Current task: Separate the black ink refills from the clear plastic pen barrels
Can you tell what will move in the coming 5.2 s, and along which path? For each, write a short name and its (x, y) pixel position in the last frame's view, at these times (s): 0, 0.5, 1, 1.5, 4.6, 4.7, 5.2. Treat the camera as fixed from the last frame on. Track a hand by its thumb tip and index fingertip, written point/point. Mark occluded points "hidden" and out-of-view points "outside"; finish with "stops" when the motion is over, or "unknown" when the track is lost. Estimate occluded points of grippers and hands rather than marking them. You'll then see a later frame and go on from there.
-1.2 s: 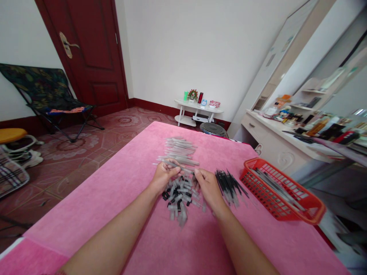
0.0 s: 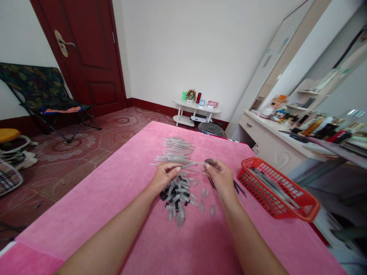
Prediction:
clear plastic pen barrel: (182, 167) (183, 170) (185, 173) (187, 178) hidden hidden hidden
clear pen cap: (203, 164) (198, 168) (197, 171) hidden hidden hidden hidden
left hand: (181, 168)/(183, 166) (183, 170)/(185, 171) (186, 173)/(186, 177) (191, 181)/(193, 180) (166, 157)/(172, 164) stops
right hand: (206, 164)/(205, 162) (200, 168)/(200, 165) (199, 170)/(198, 175) (196, 177)/(198, 186) unknown

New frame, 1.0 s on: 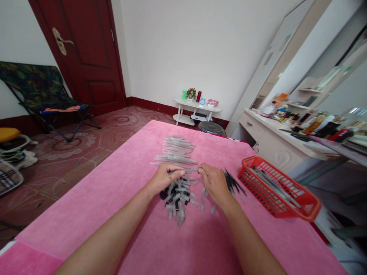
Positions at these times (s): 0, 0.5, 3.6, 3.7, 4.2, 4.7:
left hand: (185, 172)/(186, 176) (191, 181)/(193, 179) (165, 156)/(172, 163) stops
right hand: (200, 170)/(198, 174) (197, 176)/(198, 185) unknown

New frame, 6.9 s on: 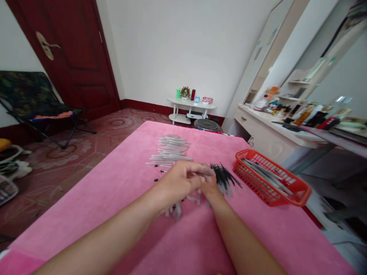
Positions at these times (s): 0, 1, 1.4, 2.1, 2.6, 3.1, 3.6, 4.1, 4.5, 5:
clear plastic pen barrel: (198, 173) (146, 152) (153, 156) (161, 164) (150, 154) (145, 153) (145, 155) (147, 155) stops
black ink refill: hidden (204, 174) (200, 172) (184, 169) hidden hidden hidden hidden hidden hidden
left hand: (196, 180)/(199, 172) (155, 151)/(156, 153) (162, 157)/(163, 158) (171, 164)/(170, 163) (150, 153)/(150, 153) (145, 152)/(147, 150) (148, 152)/(149, 153) (151, 153)/(152, 154) stops
right hand: (195, 172)/(193, 170) (205, 169)/(204, 169) (204, 174)/(203, 175) (191, 171)/(186, 172) (193, 163)/(190, 161) (165, 184)/(158, 177) (159, 185)/(155, 181) (153, 191)/(151, 185) (169, 183)/(166, 183) (167, 196)/(165, 193)

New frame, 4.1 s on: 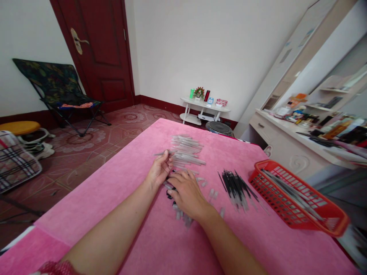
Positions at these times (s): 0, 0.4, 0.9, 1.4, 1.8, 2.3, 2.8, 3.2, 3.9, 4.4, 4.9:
clear plastic pen barrel: (165, 154) (164, 154) (165, 155) (174, 160) (183, 165) (183, 166) (185, 167) stops
left hand: (168, 151)/(169, 153) (168, 152)/(169, 153) (169, 152)/(170, 154) (182, 160)/(181, 161) (187, 165)/(186, 164) (188, 166)/(186, 165) stops
right hand: (168, 191)/(166, 184) (184, 186)/(181, 185) (181, 198)/(180, 195) (197, 174)/(196, 173) (198, 172)/(197, 171) (197, 175)/(196, 173) (199, 173)/(197, 175) (199, 172)/(199, 177) (199, 172)/(198, 180) (198, 172)/(198, 182) (203, 169)/(201, 183)

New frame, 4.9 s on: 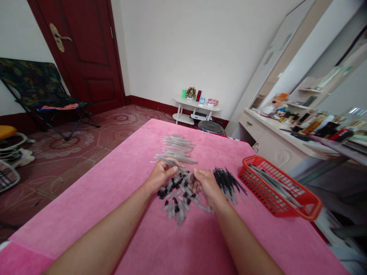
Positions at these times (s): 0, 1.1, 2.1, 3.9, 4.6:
clear plastic pen barrel: (177, 167) (174, 164) (184, 170) (279, 166) hidden
clear pen cap: hidden (200, 181) (200, 166) hidden hidden
left hand: (179, 168)/(178, 165) (179, 165)/(181, 162) (184, 171)/(185, 176) (172, 159)/(177, 164) (183, 171)/(187, 165)
right hand: (193, 167)/(191, 181) (202, 183)/(200, 178) (201, 167)/(201, 165) (283, 167)/(285, 163) (205, 182)/(206, 176)

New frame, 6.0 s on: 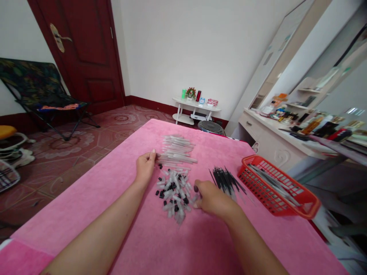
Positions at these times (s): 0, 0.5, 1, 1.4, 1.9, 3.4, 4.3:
clear plastic pen barrel: hidden hidden (171, 157) (180, 158) (163, 155) (166, 157) (171, 163)
black ink refill: hidden hidden hidden hidden (214, 178) (193, 171) (187, 162)
left hand: (156, 151)/(160, 157) (161, 155)/(160, 164) (160, 154)/(163, 163) (173, 159)/(175, 162) (164, 152)/(165, 155) (169, 157)/(168, 156) (174, 162)/(173, 160)
right hand: (200, 206)/(196, 196) (195, 185)/(193, 184) (193, 174)/(187, 168) (196, 170)/(192, 166) (213, 175)/(214, 175) (201, 178)/(194, 176) (195, 171)/(194, 165)

